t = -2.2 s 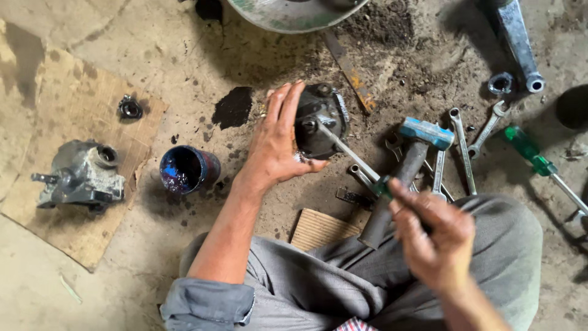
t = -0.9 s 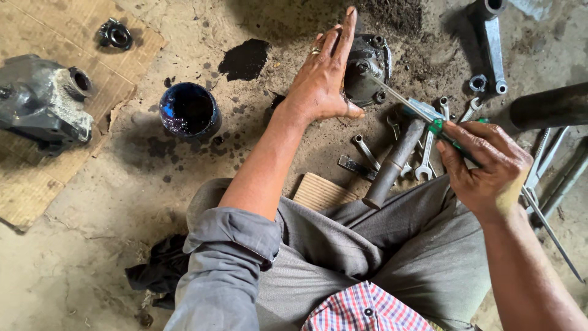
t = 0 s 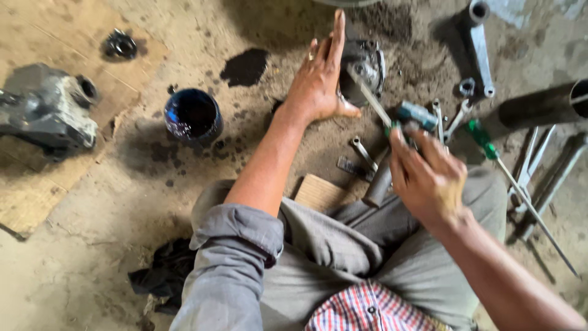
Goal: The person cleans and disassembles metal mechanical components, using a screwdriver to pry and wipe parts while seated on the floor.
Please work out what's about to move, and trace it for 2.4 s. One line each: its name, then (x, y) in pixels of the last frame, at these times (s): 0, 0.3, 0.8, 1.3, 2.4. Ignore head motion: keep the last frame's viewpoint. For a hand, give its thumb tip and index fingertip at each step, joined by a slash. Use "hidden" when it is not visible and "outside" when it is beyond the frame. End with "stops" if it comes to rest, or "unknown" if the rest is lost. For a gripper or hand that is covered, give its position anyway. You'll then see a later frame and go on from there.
green-handled screwdriver: (388, 124) (387, 136) (416, 129) (413, 122) (418, 121)
right hand: (396, 154)/(393, 135) (406, 155)/(405, 141) (428, 151)/(426, 139) (421, 151)/(418, 134) (432, 155)/(436, 148)

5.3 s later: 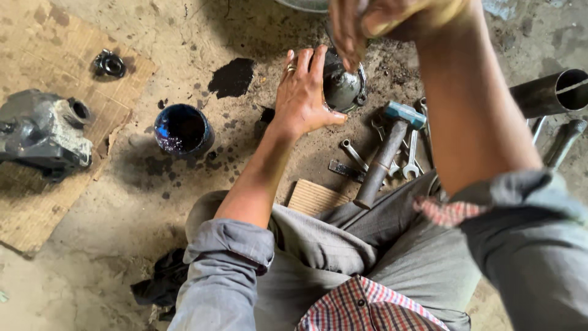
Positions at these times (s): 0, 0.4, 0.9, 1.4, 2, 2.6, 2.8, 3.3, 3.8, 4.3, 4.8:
green-handled screwdriver: hidden (354, 49) (357, 48) (361, 47) (369, 31) (354, 38) (359, 42) (356, 38) (348, 34) (358, 47) (354, 45)
domed metal housing cover: (340, 83) (340, 79) (338, 84) (340, 82) (340, 78) (340, 82) (341, 84) (341, 85) (338, 84) (338, 71) (340, 80)

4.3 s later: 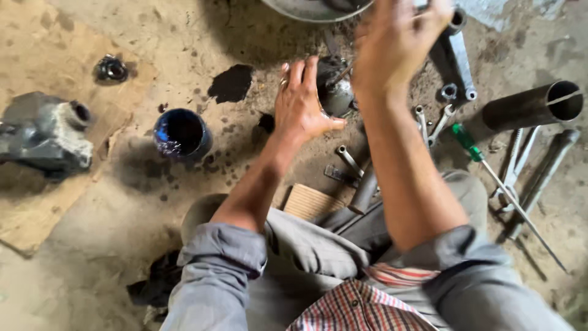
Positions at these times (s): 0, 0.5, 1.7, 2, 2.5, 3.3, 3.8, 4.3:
domed metal housing cover: (334, 87) (336, 96) (333, 102) (330, 88) (334, 98) (337, 90) (331, 89) (340, 96)
left hand: (341, 129)/(309, 59) (340, 134)/(311, 65) (333, 143)/(318, 70) (347, 128)/(301, 63) (345, 135)/(306, 68) (351, 132)/(309, 65) (355, 127)/(304, 66) (350, 135)/(313, 64)
right hand: outside/(373, 0) outside/(346, 24) (323, 32)/(326, 32) outside/(358, 12) (347, 0)/(343, 11) outside outside outside/(352, 1)

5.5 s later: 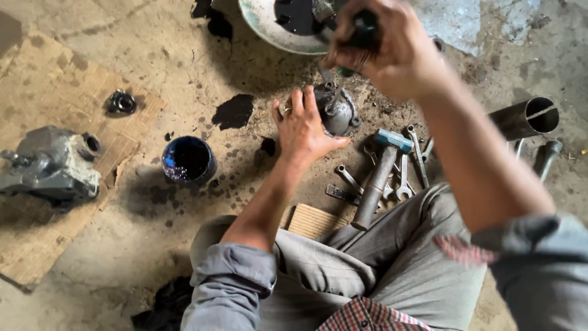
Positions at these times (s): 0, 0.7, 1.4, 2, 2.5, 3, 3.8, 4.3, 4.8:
green-handled screwdriver: (347, 68) (346, 90) (360, 70) (346, 88) (347, 88) (347, 92) (357, 78) (362, 83) (350, 86)
right hand: (343, 43)/(343, 29) (404, 77)/(403, 50) (364, 74)/(381, 50) (371, 84)/(363, 71) (385, 82)/(381, 69) (387, 84)/(362, 71) (389, 86)/(383, 60) (382, 83)/(372, 51) (396, 77)/(399, 69)

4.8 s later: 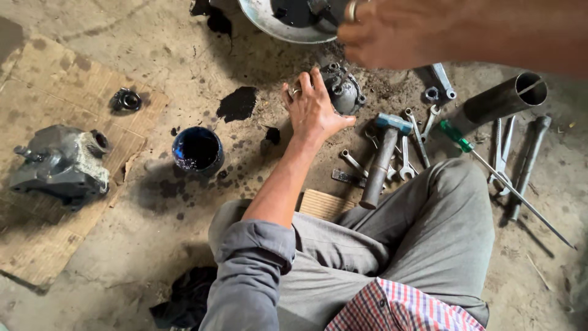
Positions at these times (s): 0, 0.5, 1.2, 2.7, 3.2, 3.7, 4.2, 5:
green-handled screwdriver: (356, 68) (354, 73) (369, 57) (361, 45) (359, 43) (364, 42) (364, 45) (366, 48)
right hand: (398, 55)/(400, 48) (392, 52)/(387, 43) (392, 53)/(394, 32) (356, 26)/outside (350, 34)/outside (356, 31)/outside (366, 23)/outside (358, 36)/(359, 1)

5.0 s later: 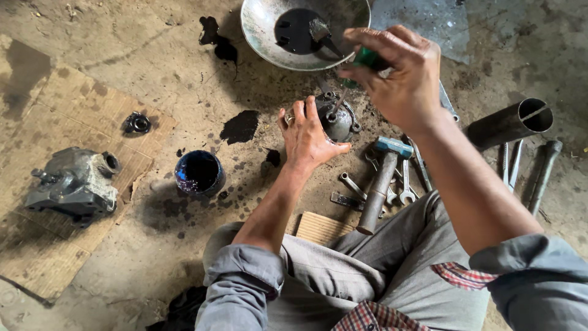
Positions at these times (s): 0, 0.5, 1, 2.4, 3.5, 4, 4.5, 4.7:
green-handled screwdriver: (351, 80) (343, 80) (351, 79) (346, 80) (344, 81) (541, 63) (508, 239) (493, 237)
domed metal housing cover: (334, 118) (332, 117) (333, 117) (332, 117) (331, 116) (322, 106) (254, 110) (243, 133)
left hand: (347, 149)/(308, 95) (347, 149)/(307, 94) (348, 148)/(308, 93) (348, 148)/(307, 93) (346, 148)/(305, 94) (341, 130)/(308, 91) (228, 121)/(257, 89) (208, 145)/(248, 110)
right hand: (344, 69)/(342, 38) (335, 74)/(338, 32) (336, 70)/(342, 28) (339, 77)/(338, 38) (339, 73)/(340, 33) (575, 40)/outside (538, 228)/(544, 226) (516, 234)/(520, 233)

